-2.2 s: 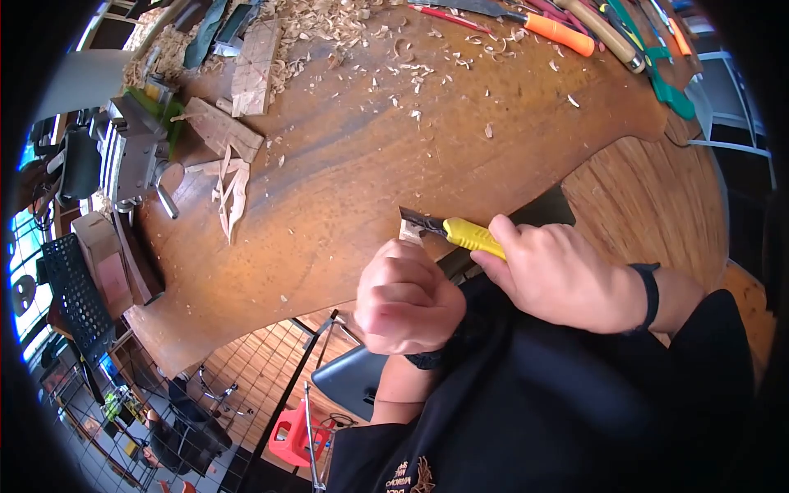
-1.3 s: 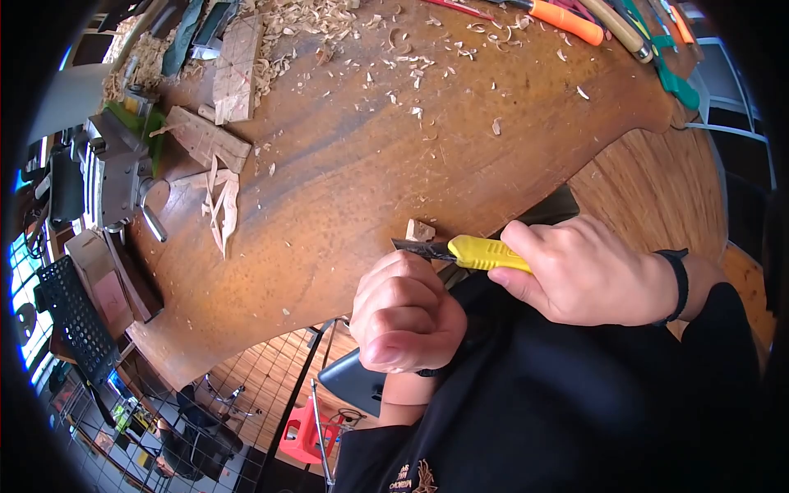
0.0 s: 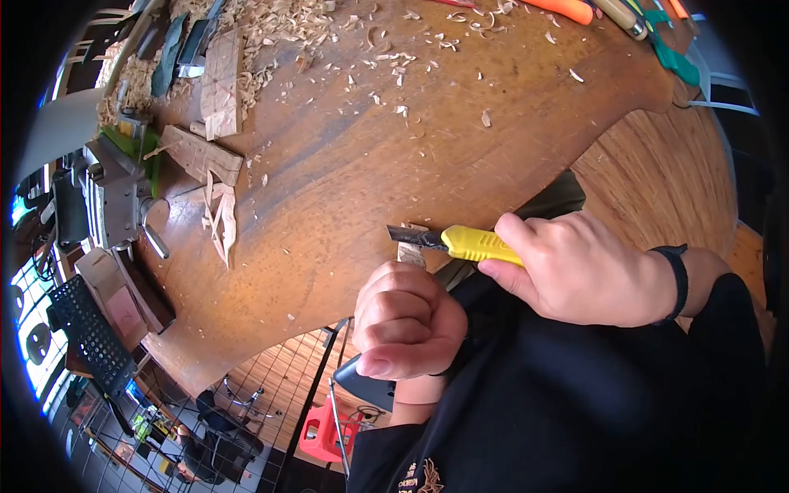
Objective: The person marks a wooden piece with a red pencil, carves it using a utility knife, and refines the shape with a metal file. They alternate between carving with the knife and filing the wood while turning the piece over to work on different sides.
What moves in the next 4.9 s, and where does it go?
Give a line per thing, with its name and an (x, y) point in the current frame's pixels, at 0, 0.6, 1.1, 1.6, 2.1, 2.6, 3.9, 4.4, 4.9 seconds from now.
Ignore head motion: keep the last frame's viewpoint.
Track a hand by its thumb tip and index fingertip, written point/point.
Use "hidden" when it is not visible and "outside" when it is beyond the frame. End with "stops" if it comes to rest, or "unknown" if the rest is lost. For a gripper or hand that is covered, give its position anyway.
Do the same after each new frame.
yellow utility knife: (464, 243) (459, 245) (451, 248) (461, 248) (474, 245) (455, 249) (473, 100) (458, 103) (456, 105)
pointed carved wooden piece: (409, 256) (406, 254) (412, 259) (422, 261) (407, 255) (402, 260) (352, 178) (362, 156) (358, 156)
left hand: (356, 381)/(420, 334) (352, 379)/(419, 333) (348, 376)/(415, 337) (352, 378)/(418, 335) (331, 372)/(399, 333) (325, 371)/(395, 337) (400, 211)/(381, 147) (416, 201)/(389, 142) (396, 197)/(369, 144)
right hand: (487, 274)/(522, 248) (485, 272)/(518, 249) (472, 277)/(507, 255) (483, 278)/(517, 256) (490, 277)/(525, 257) (475, 280)/(506, 257) (441, 198)/(425, 168) (431, 186)/(434, 171) (440, 202)/(430, 173)

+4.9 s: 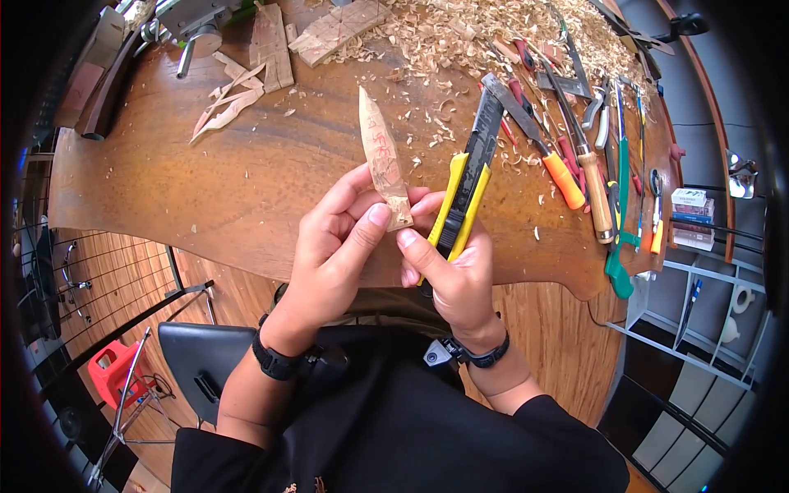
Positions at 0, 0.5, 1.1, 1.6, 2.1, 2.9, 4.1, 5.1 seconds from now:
yellow utility knife: (466, 186) (465, 186) (462, 191) (459, 192) (458, 194) (463, 194) (458, 212) (425, 236)
pointed carved wooden piece: (383, 160) (383, 161) (395, 175) (408, 179) (416, 177) (396, 171) (336, 221) (349, 221)
left hand: (384, 205)/(392, 161) (390, 211)/(398, 163) (392, 213)/(387, 170) (400, 218)/(396, 179) (392, 212)/(399, 181) (384, 212)/(385, 181) (339, 237)/(331, 215) (356, 232)/(344, 211)
right hand: (403, 233)/(411, 211) (410, 227)/(414, 209) (456, 211)/(420, 209) (437, 222)/(416, 217) (427, 243)/(413, 219) (423, 245)/(411, 218) (462, 222)/(432, 211) (424, 256)/(416, 270)

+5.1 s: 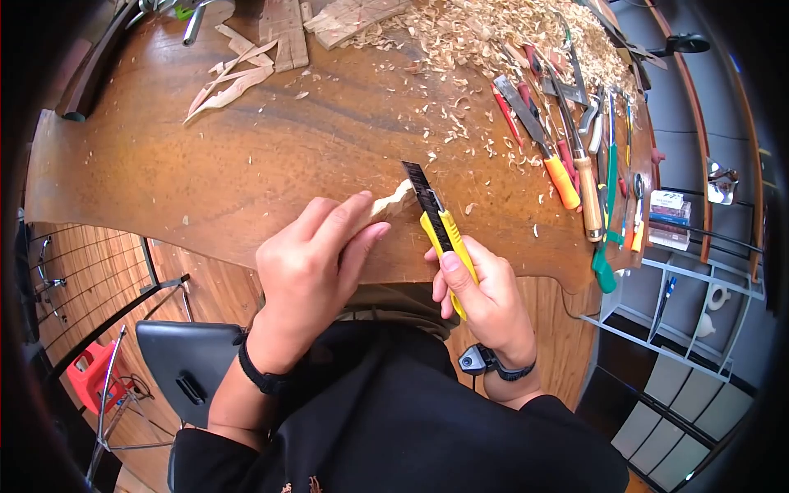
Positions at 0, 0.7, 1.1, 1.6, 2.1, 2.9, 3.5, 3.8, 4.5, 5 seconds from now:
yellow utility knife: (443, 232) (444, 242) (441, 243) (432, 231) (440, 249) (438, 249) (433, 238) (432, 236) (429, 232) (434, 245)
right hand: (445, 252)/(430, 265) (443, 262)/(441, 277) (443, 265)/(442, 280) (431, 251)/(437, 272) (438, 271)/(445, 290) (436, 269)/(445, 289) (429, 262)/(436, 283) (430, 258)/(438, 280) (428, 255)/(437, 281) (432, 264)/(439, 288)

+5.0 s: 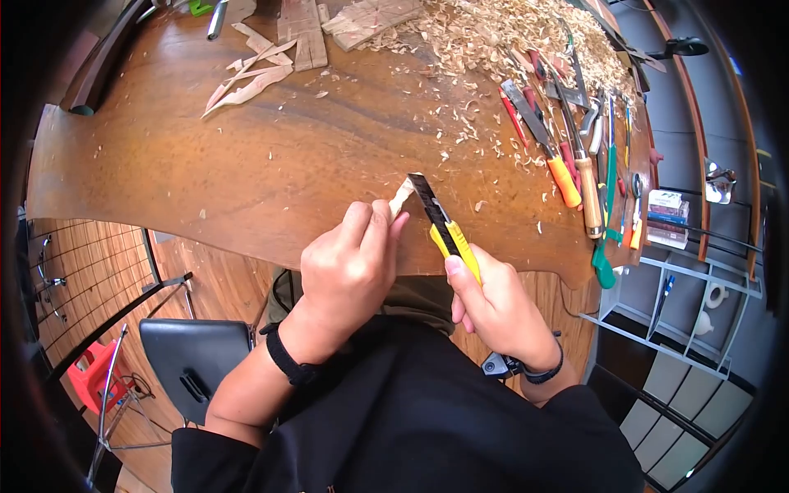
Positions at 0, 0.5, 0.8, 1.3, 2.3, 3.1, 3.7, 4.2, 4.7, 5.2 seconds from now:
yellow utility knife: (448, 239) (447, 238) (438, 225) (437, 225) (472, 159) (469, 164) (468, 162) (473, 159) (484, 162) (492, 192)
pointed carved wooden piece: (394, 206) (396, 207) (396, 206) (397, 208) (406, 227) (404, 223) (413, 227) (417, 223) (410, 231) (406, 214)
left hand: (395, 216)/(388, 207) (396, 219)/(386, 205) (398, 219)/(385, 205) (395, 222)/(390, 208) (415, 230)/(409, 211) (411, 231)/(400, 212) (409, 234)/(411, 209) (402, 232)/(411, 208) (412, 232)/(410, 212) (408, 220)/(405, 192)
right hand: (446, 257)/(452, 281) (448, 256)/(452, 280) (438, 244)/(441, 269) (437, 242)/(440, 268) (435, 193)/(436, 190) (440, 205)/(435, 188) (443, 206)/(437, 200) (445, 179)/(437, 192) (444, 203)/(441, 193) (500, 212)/(469, 200)

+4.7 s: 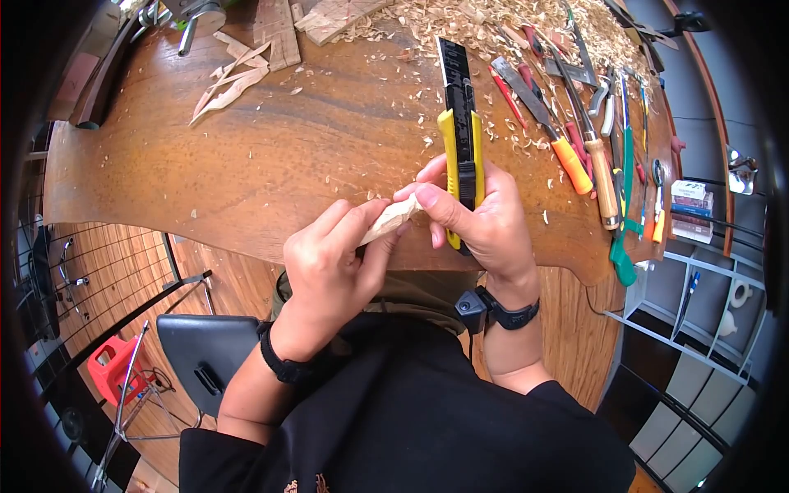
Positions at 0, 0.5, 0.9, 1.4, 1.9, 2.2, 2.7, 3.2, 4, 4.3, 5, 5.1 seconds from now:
yellow utility knife: (462, 143) (476, 176) (459, 218) (458, 222) (457, 228) (462, 236) (452, 227) (451, 232) (448, 234) (442, 234) (452, 232) (453, 234)
pointed carved wooden piece: (386, 223) (382, 204) (387, 201) (393, 200) (393, 200) (397, 200) (399, 201) (400, 201) (398, 201) stops
left hand: (391, 224)/(386, 202) (386, 212)/(378, 181) (383, 209)/(380, 183) (388, 211)/(384, 183) (387, 212)/(382, 189) stops
right hand: (417, 191)/(419, 180) (481, 198)/(455, 187) (470, 229)/(453, 247) (467, 232)/(453, 252) (468, 237)/(459, 260) (468, 248)/(466, 274) (460, 237)/(461, 270) (459, 245)/(461, 276) (457, 240)/(450, 276) (460, 228)/(437, 273) (464, 241)/(454, 270) (463, 242)/(456, 269)

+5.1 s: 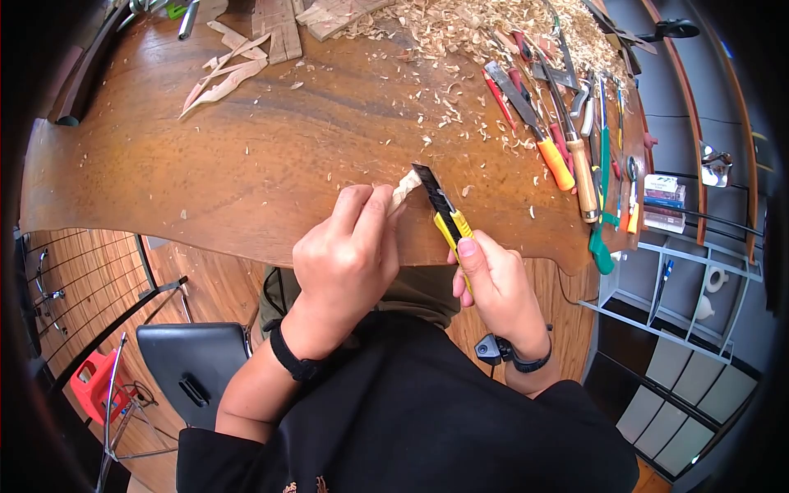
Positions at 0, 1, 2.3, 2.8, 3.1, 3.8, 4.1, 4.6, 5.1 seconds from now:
right hand: (465, 237)/(454, 263) (453, 242)/(457, 261) (464, 247)/(458, 272) (463, 252)/(467, 275) (451, 240)/(461, 263) (465, 237)/(449, 271) (461, 244)/(453, 272) (460, 249)/(462, 271) (457, 231)/(442, 273)

